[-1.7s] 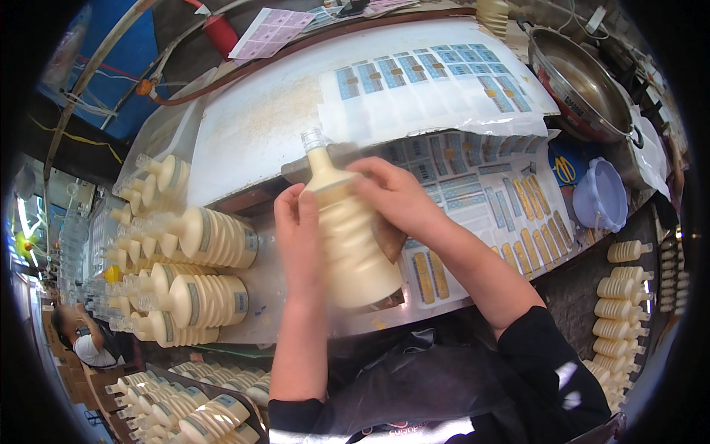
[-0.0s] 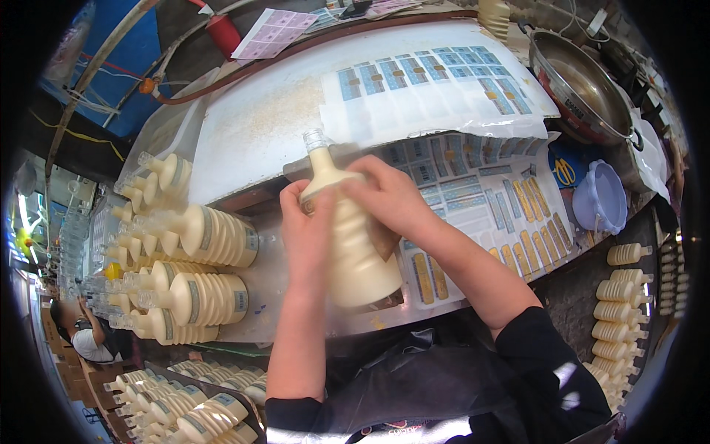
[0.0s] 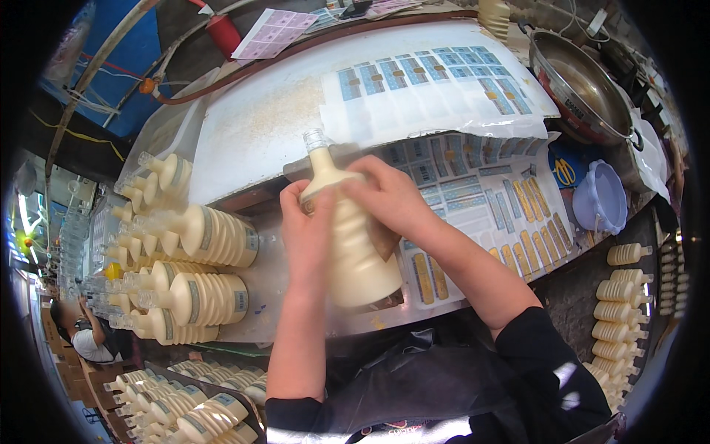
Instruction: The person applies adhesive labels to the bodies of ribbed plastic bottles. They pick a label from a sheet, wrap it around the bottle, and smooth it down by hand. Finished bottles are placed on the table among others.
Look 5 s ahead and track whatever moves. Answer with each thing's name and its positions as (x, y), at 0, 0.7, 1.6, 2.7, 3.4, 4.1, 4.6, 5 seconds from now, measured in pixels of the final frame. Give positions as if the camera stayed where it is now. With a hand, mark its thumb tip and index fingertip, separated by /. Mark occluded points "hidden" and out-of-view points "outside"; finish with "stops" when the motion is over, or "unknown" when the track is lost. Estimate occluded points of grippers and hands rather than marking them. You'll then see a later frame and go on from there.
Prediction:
brown scraper card: (385, 239) (385, 239) (390, 235) (385, 228) (386, 229) (389, 230) (405, 228) (398, 222)
left hand: (324, 186)/(311, 185) (319, 188)/(312, 186) (320, 188)/(314, 184) (301, 192)/(317, 181) (306, 191)/(318, 182) (306, 190)/(319, 184) (347, 213)/(335, 191) (314, 194)/(315, 183)
right hand: (344, 184)/(354, 176) (345, 183)/(352, 178) (351, 180)/(348, 178) (348, 186)/(361, 175) (349, 187)/(363, 174) (350, 188)/(364, 175) (374, 183)/(371, 180) (360, 180)/(366, 172)

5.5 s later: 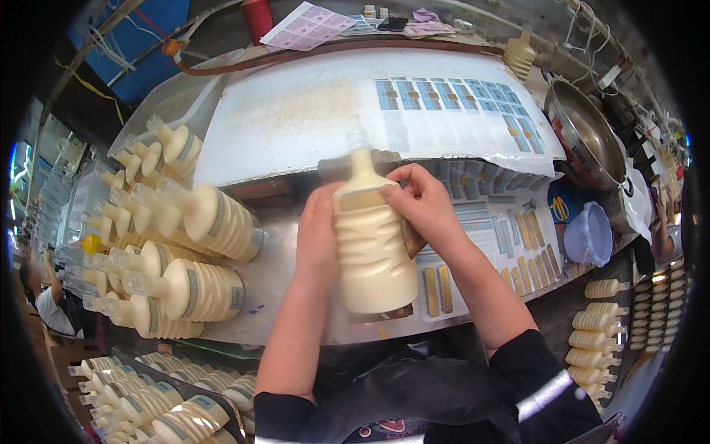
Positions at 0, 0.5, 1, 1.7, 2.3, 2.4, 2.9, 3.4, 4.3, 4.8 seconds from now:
brown scraper card: (413, 238) (410, 241) (410, 175) (388, 223) (369, 172) (366, 163) (399, 167) (356, 153) (358, 157) (402, 158)
left hand: (323, 189)/(341, 184) (335, 194)/(344, 188) (334, 182)/(350, 184) (327, 186)/(348, 181) (305, 193)/(349, 179) (302, 192)/(348, 181) (335, 194)/(349, 183) (314, 195)/(350, 178) (388, 251)/(335, 195) (380, 252)/(320, 201)
right hand: (384, 191)/(390, 183) (383, 194)/(390, 185) (413, 164)/(412, 154) (390, 218)/(385, 205) (349, 219)/(345, 211) (374, 166)/(374, 151) (406, 162)/(409, 138) (370, 158)/(368, 135) (370, 165)/(373, 136) (405, 162)/(409, 136)

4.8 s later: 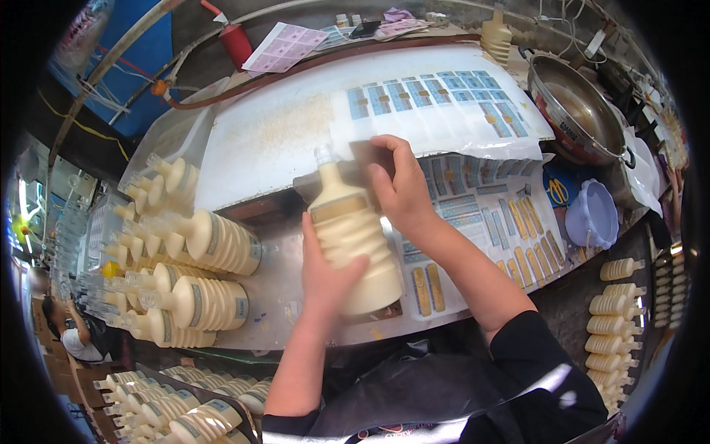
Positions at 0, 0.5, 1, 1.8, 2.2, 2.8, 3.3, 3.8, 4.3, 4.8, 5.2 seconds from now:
brown scraper card: (371, 164) (351, 168) (356, 167) (363, 164) (436, 160) (472, 176) (499, 190) (497, 200) (502, 201) (497, 217) (461, 330)
blue label with gold emblem: (496, 120) (496, 120) (496, 120) (496, 120) (496, 120) (496, 120) (496, 120) (493, 122) (487, 128) (488, 167) (437, 262)
left hand: (362, 257)/(304, 214) (362, 261)/(332, 225) (378, 253)/(331, 221) (369, 259)/(308, 215) (366, 280)/(313, 238) (364, 284)/(313, 241) (361, 281)/(313, 240) (359, 280)/(311, 240) (363, 279)/(313, 238) (388, 275)/(367, 248) (435, 265)/(428, 251)
right hand: (374, 168)/(375, 142) (362, 168)/(361, 144) (298, 184)/(301, 178) (373, 167)/(376, 139) (429, 126)/(429, 135) (460, 137)/(457, 136) (496, 154)/(497, 141) (481, 160)/(485, 141) (488, 166)/(488, 148) (488, 178)/(484, 172) (450, 270)/(435, 251)

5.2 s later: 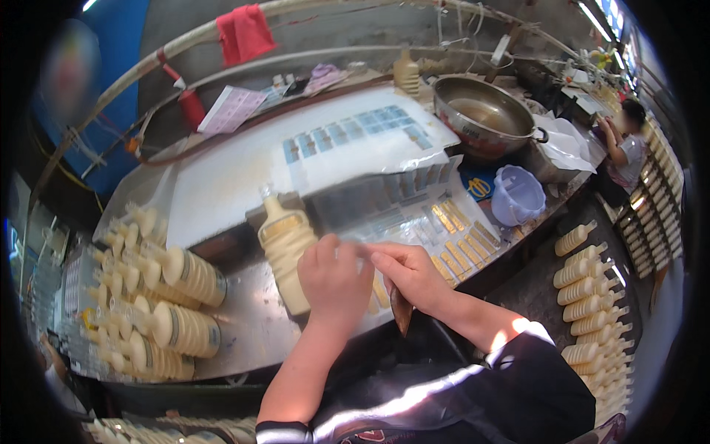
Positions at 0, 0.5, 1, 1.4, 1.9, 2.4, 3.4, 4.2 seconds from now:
brown scraper card: (401, 307) (383, 338) (369, 324) (368, 324) (375, 317) (368, 318) (374, 313) (371, 318)
blue label with gold emblem: (362, 251) (322, 306) (312, 293) stops
left hand: (365, 259)/(354, 246) (310, 310)/(312, 302) (299, 308)/(297, 315) (301, 306)/(297, 313) (298, 306)/(295, 310) (300, 292)/(285, 283) (291, 299)/(283, 283) (302, 298)/(283, 283)
right hand: (375, 256)/(362, 247) (339, 311)/(333, 306) (336, 287)/(341, 289) (338, 286)/(345, 288) (345, 277)/(347, 276) (327, 286)/(332, 270) (335, 278)/(328, 267) (332, 285)/(328, 269)

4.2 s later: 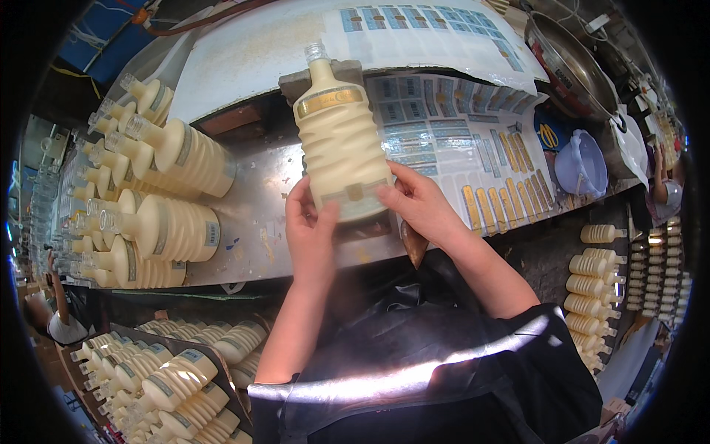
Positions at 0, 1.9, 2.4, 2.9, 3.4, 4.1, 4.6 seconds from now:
brown scraper card: (414, 243) (414, 243) (429, 234) (438, 230) (436, 248) (422, 247) (412, 244)
blue label with gold emblem: (355, 196) (356, 198) (362, 197) (383, 188) (350, 199) (345, 201) (352, 199)
left hand: (334, 201)/(310, 177) (330, 203)/(313, 180) (355, 221)/(315, 178) (369, 217)/(326, 176) (344, 221)/(308, 179) (329, 223)/(300, 185) (326, 197)/(311, 178)
right hand: (376, 190)/(371, 168) (380, 191)/(375, 170) (404, 174)/(391, 170) (416, 167)/(398, 174) (409, 203)/(386, 183) (393, 193)/(376, 176) (372, 193)/(366, 174)

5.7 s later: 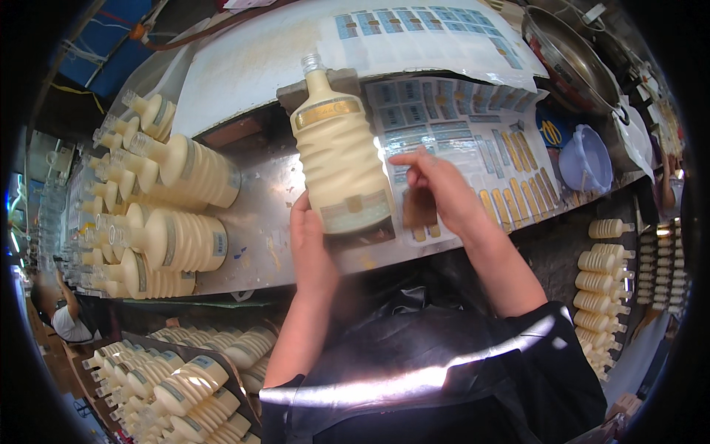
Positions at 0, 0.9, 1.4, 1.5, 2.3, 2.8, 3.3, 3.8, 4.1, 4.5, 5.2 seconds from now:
brown scraper card: (419, 208) (354, 207) (404, 188) (389, 202) (370, 215) (389, 199) (371, 227) (401, 214) (404, 213) (369, 221) (400, 214)
left hand: (316, 209)/(314, 188) (322, 203)/(308, 184) (317, 210)/(308, 185) (335, 218)/(310, 187) (357, 218)/(325, 185) (359, 224)/(322, 188) (341, 207)/(307, 190) (307, 206)/(306, 188) (321, 208)/(308, 187) (358, 221)/(320, 188) (351, 221)/(310, 188)
right hand: (405, 167)/(390, 163) (369, 209)/(364, 180) (405, 192)/(411, 162) (398, 199)/(402, 170) (382, 239)/(362, 228) (387, 202)/(395, 179) (382, 216)/(381, 196) (408, 203)/(407, 188) (407, 200)/(406, 187) (373, 217)/(372, 204) (401, 201)/(399, 190)

